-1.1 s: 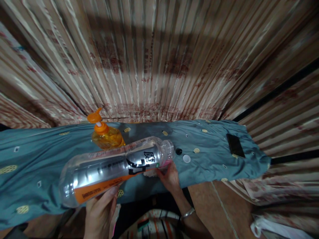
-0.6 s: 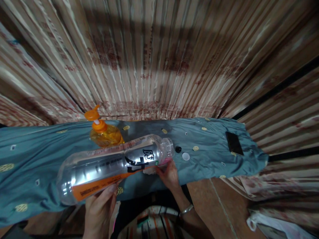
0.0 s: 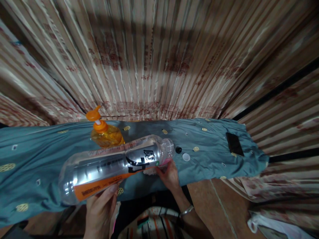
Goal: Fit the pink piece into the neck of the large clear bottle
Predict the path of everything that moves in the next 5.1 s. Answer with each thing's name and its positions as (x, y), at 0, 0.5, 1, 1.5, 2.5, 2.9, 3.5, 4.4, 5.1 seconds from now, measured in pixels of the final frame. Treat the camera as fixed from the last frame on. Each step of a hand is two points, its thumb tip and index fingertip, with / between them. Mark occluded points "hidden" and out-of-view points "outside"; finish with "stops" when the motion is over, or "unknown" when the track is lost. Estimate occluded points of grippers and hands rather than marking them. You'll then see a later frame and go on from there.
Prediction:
left hand: (116, 179)/(108, 173) (117, 179)/(108, 176) (116, 181)/(108, 173) (117, 180)/(108, 176) (117, 179)/(108, 174) (118, 180)/(109, 174) (118, 182)/(108, 170) (121, 184)/(108, 178) (120, 184)/(107, 184)

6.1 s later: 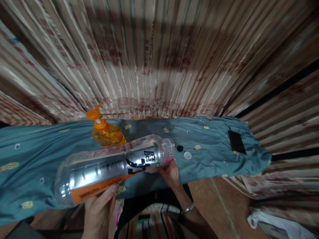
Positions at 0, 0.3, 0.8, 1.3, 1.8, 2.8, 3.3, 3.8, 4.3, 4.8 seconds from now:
left hand: (117, 180)/(110, 180) (116, 180)/(110, 180) (116, 181)/(110, 175) (118, 181)/(108, 174) (121, 180)/(109, 180) (121, 179)/(109, 187) (120, 179)/(109, 181) (122, 177)/(110, 178) (122, 178)/(109, 175) (119, 179)/(109, 177)

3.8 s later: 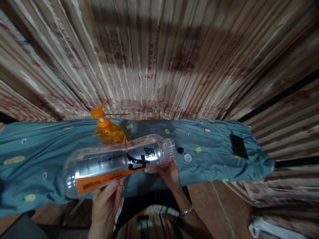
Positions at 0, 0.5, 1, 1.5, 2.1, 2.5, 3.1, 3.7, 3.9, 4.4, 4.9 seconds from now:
left hand: (122, 174)/(110, 175) (122, 175)/(110, 172) (119, 176)/(110, 174) (122, 175)/(110, 181) (121, 174)/(110, 177) (119, 175)/(111, 178) (117, 176)/(107, 165) (122, 178)/(106, 164) (121, 176)/(107, 162) (118, 176)/(109, 180) (120, 175)/(110, 173)

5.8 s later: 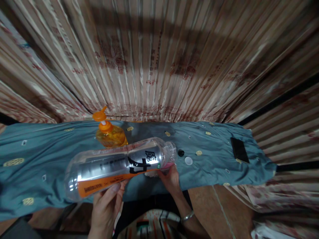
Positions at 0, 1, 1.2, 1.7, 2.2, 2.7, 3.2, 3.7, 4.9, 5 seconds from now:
left hand: (122, 178)/(109, 167) (122, 180)/(112, 167) (124, 180)/(112, 166) (128, 180)/(113, 171) (127, 181)/(115, 170) (127, 180)/(115, 168) (128, 181)/(115, 167) (126, 181)/(115, 169) (128, 181)/(117, 174) (127, 181)/(118, 178)

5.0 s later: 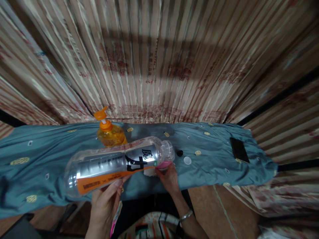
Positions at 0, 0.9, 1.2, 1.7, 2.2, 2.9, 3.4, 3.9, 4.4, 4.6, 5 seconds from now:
left hand: (125, 176)/(116, 173) (122, 174)/(112, 166) (124, 176)/(113, 163) (120, 176)/(116, 172) (122, 175)/(117, 171) (119, 178)/(114, 171) (119, 173)/(113, 164) (124, 175)/(115, 178) (123, 174)/(115, 178) (123, 175)/(113, 170) (124, 174)/(115, 167)

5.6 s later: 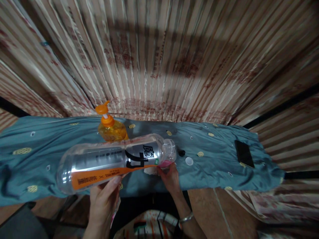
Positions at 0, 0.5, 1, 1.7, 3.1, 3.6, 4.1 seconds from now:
left hand: (121, 172)/(116, 167) (121, 170)/(114, 166) (120, 170)/(115, 166) (120, 170)/(111, 161) (121, 170)/(114, 163) (125, 169)/(118, 161) (125, 169)/(116, 166)

